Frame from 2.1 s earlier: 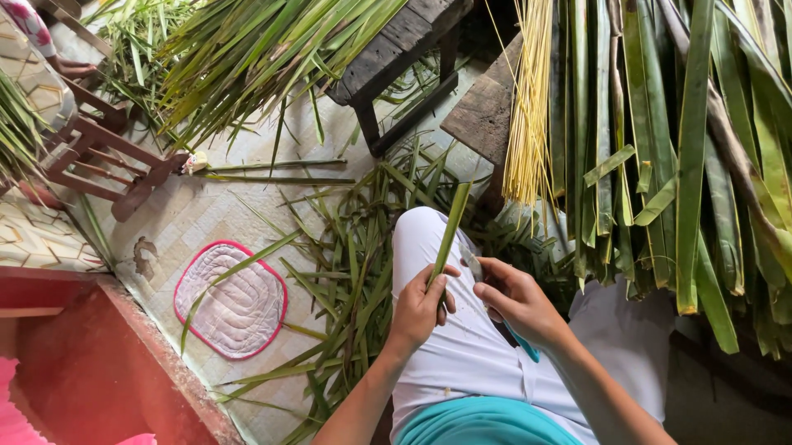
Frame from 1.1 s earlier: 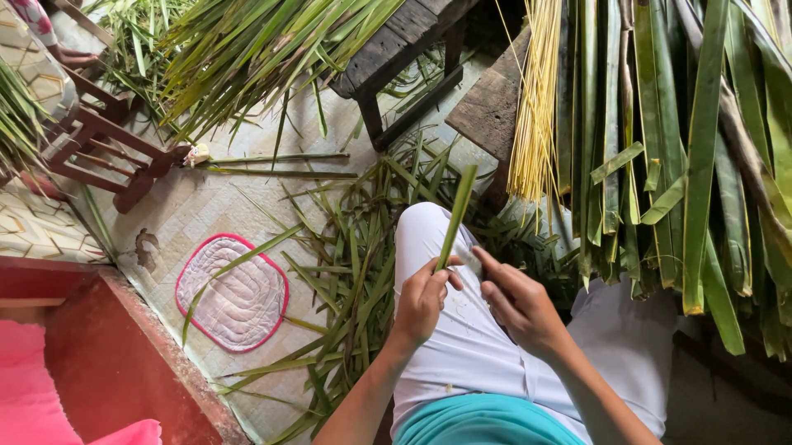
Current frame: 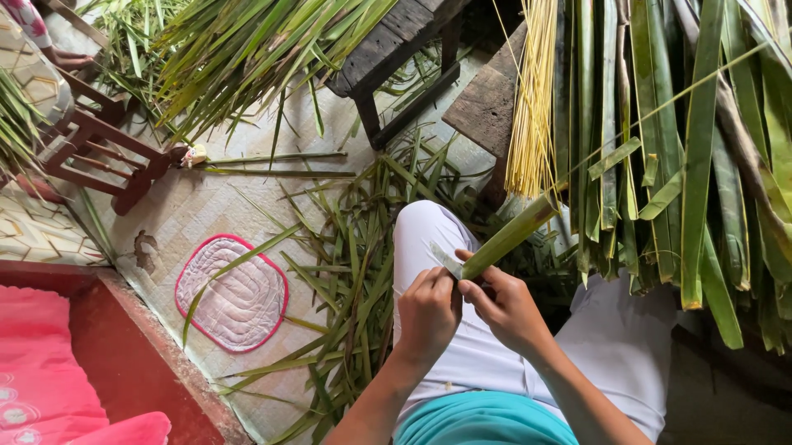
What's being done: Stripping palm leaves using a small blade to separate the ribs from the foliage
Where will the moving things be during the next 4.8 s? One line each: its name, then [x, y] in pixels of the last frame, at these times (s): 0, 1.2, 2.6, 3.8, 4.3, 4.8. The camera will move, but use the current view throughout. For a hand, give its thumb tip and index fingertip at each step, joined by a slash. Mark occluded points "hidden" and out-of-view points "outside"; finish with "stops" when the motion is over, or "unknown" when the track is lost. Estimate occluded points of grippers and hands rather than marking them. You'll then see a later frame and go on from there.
small knife with teal handle: [467, 279] [501, 214] [475, 246] [455, 228] [456, 221] [434, 276]
palm leaflet with thin exposed rib: [526, 222] [495, 190] [476, 181] [445, 177] [441, 166] [424, 217]
left hand: [459, 277]/[453, 291] [458, 293]/[465, 265] [431, 291]/[438, 247] [405, 271]/[421, 258] [403, 281]/[422, 267] [406, 292]/[422, 290]
right hand: [464, 284]/[456, 276] [493, 224]/[486, 195] [463, 242]/[461, 211] [445, 222]/[438, 196] [442, 210]/[437, 185] [426, 278]/[415, 253]

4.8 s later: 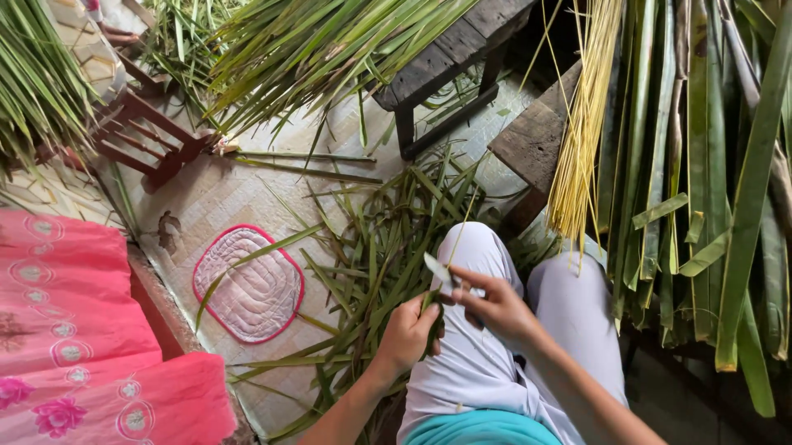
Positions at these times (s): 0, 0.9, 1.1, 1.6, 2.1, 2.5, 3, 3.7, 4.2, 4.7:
small knife with teal handle: [464, 295] [473, 309] [497, 296] [470, 310] [490, 313] [529, 262] [527, 271] [537, 258] [505, 301] [505, 318]
palm leaflet with thin exposed rib: [460, 235] [488, 231] [496, 221] [484, 225] [495, 224] [511, 218] [516, 221] [514, 216] [453, 224] [441, 278]
left hand: [435, 308]/[451, 308] [443, 311]/[448, 293] [437, 321]/[445, 283] [446, 313]/[444, 278] [442, 324]/[439, 283] [435, 333]/[443, 293] [435, 333]/[445, 296] [427, 324]/[439, 304] [477, 284]/[481, 274] [468, 270]/[462, 268]
right hand: [456, 297]/[446, 270] [462, 303]/[455, 278] [481, 274]/[474, 250] [457, 304]/[449, 272] [475, 294]/[465, 266] [524, 235]/[514, 208] [520, 246]/[509, 219] [530, 230]/[524, 202] [493, 304]/[494, 266] [499, 308]/[497, 285]

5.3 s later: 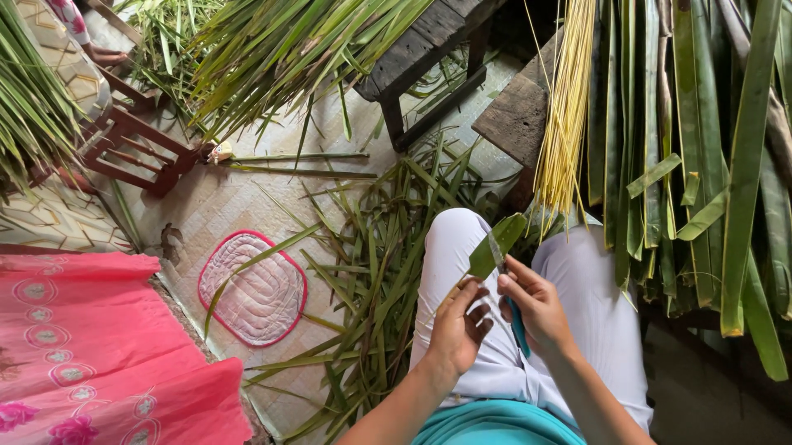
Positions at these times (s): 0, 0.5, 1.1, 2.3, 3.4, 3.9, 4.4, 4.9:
small knife with teal handle: [510, 297] [523, 278] [508, 282] [484, 278] [518, 254] [506, 290] [516, 266] [525, 256]
palm leaflet with thin exposed rib: [480, 272] [484, 259] [482, 263] [475, 245] [475, 257] [484, 245] [478, 251] [487, 261]
left hand: [473, 281]/[474, 281] [470, 285]/[479, 280] [469, 284]/[480, 298] [462, 276]/[469, 274] [460, 284]/[472, 296] [469, 278]/[478, 293] [455, 288]/[464, 297] [467, 297]/[477, 307]
right hand: [504, 278]/[504, 254] [520, 264]/[520, 238] [493, 281]/[496, 242] [474, 286]/[473, 249] [510, 254]/[521, 208] [492, 270]/[488, 244] [506, 252]/[506, 223] [521, 242]/[512, 215]

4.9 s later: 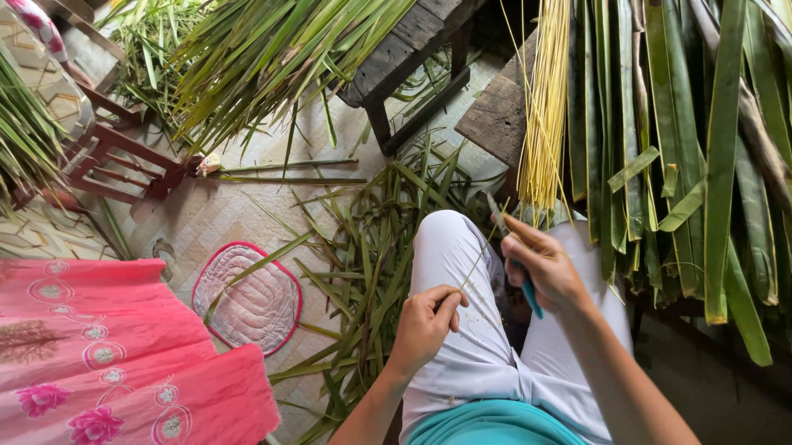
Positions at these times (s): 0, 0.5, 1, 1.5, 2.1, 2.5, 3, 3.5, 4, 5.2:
small knife with teal handle: [515, 255] [482, 291] [524, 247] [512, 274] [493, 298] [484, 284] [513, 261] [511, 265] [517, 273] [544, 254]
palm leaflet with thin exposed rib: [476, 262] [477, 250] [481, 258] [480, 257] [480, 245] [477, 244] [477, 260] stops
left hand: [459, 299]/[469, 308] [457, 285]/[467, 277] [456, 309]/[465, 309] [455, 303]/[459, 292] [462, 277]/[474, 284] [457, 287]/[465, 288] [458, 299]/[468, 303] [456, 303]/[468, 307] [456, 310]/[470, 314] [441, 314]/[452, 318]
right hand: [509, 241]/[500, 214] [470, 291]/[462, 258] [518, 232]/[511, 208] [502, 254]/[488, 234] [482, 280]/[480, 251] [475, 286]/[465, 258] [507, 252]/[501, 222] [505, 264]/[499, 235] [509, 260]/[494, 238] [537, 225]/[523, 200]

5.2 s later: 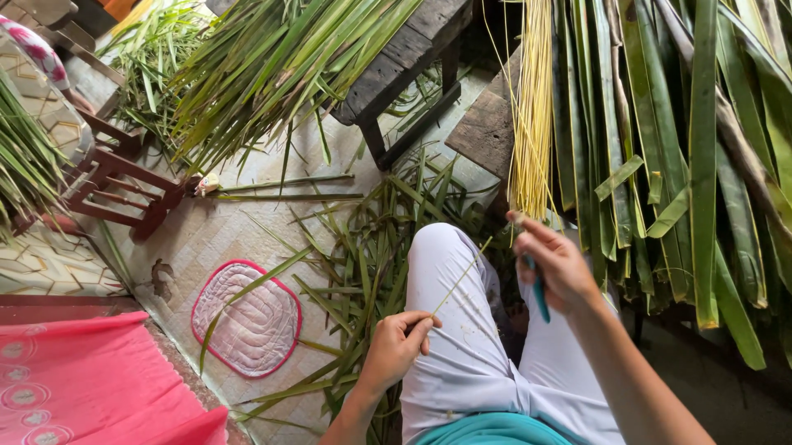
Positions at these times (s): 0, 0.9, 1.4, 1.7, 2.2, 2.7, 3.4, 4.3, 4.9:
small knife with teal handle: [530, 263] [546, 299] [553, 316] [548, 318] [548, 316] [546, 318] [545, 310] [552, 308] [495, 313]
palm leaflet with thin exposed rib: [464, 274] [475, 264] [524, 143] hidden hidden hidden hidden hidden hidden
long green palm leaflet: hidden hidden hidden hidden hidden hidden [552, 105] [502, 68] [478, 114]
left hand: [430, 325]/[441, 329] [431, 256]/[443, 258] [534, 172]/[528, 178] [531, 163]/[521, 164] [529, 213]/[540, 212] [511, 216]/[518, 215] [558, 191]/[550, 196] [480, 213]/[486, 193] [461, 283]/[471, 264]
right hand: [522, 235]/[509, 211] [542, 264]/[533, 243] [553, 283]/[544, 261] [546, 288]/[536, 267] [544, 289]/[532, 268] [542, 290]/[528, 270] [544, 289]/[529, 269] [551, 293]/[534, 269] [481, 292]/[474, 259]

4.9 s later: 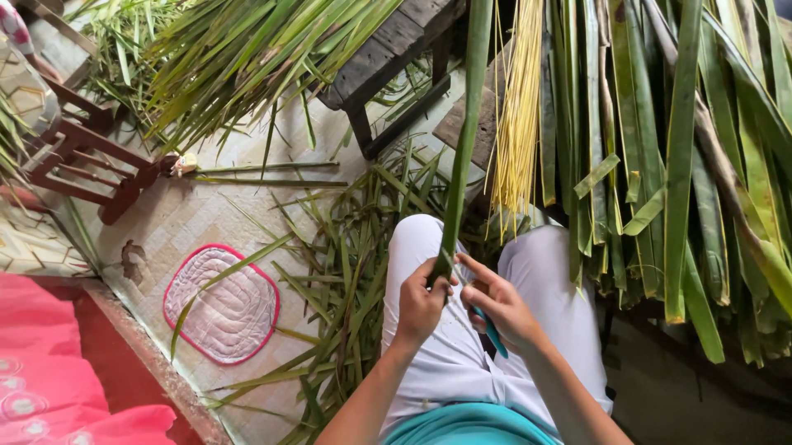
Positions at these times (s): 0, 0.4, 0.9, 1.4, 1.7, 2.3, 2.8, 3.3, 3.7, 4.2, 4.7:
small knife with teal handle: [479, 311] [459, 301] [464, 310] [455, 294] [467, 276] [500, 273] [468, 291] [431, 283] [448, 267] [441, 274] [442, 284]
long green palm leaflet: [471, 111] [512, 116] [510, 142] [495, 135] [487, 130] [513, 147] [462, 155] [421, 192] [422, 224] [412, 246] [408, 251]
left hand: [446, 280]/[457, 261] [443, 288]/[443, 287] [435, 287]/[443, 295] [439, 290]/[437, 313] [439, 306]/[442, 313] [426, 332]/[430, 330] [417, 304]/[428, 300] [397, 300]/[390, 287] [389, 325]/[378, 303] [391, 333]/[386, 314] [404, 307]/[400, 314]
right hand: [466, 290]/[461, 256] [448, 292]/[445, 254] [456, 297]/[444, 269] [444, 297]/[445, 269] [462, 285]/[459, 257] [494, 248]/[491, 215] [451, 262]/[453, 230] [416, 262]/[418, 234] [431, 243]/[431, 212] [422, 249]/[415, 224] [421, 254]/[421, 227]

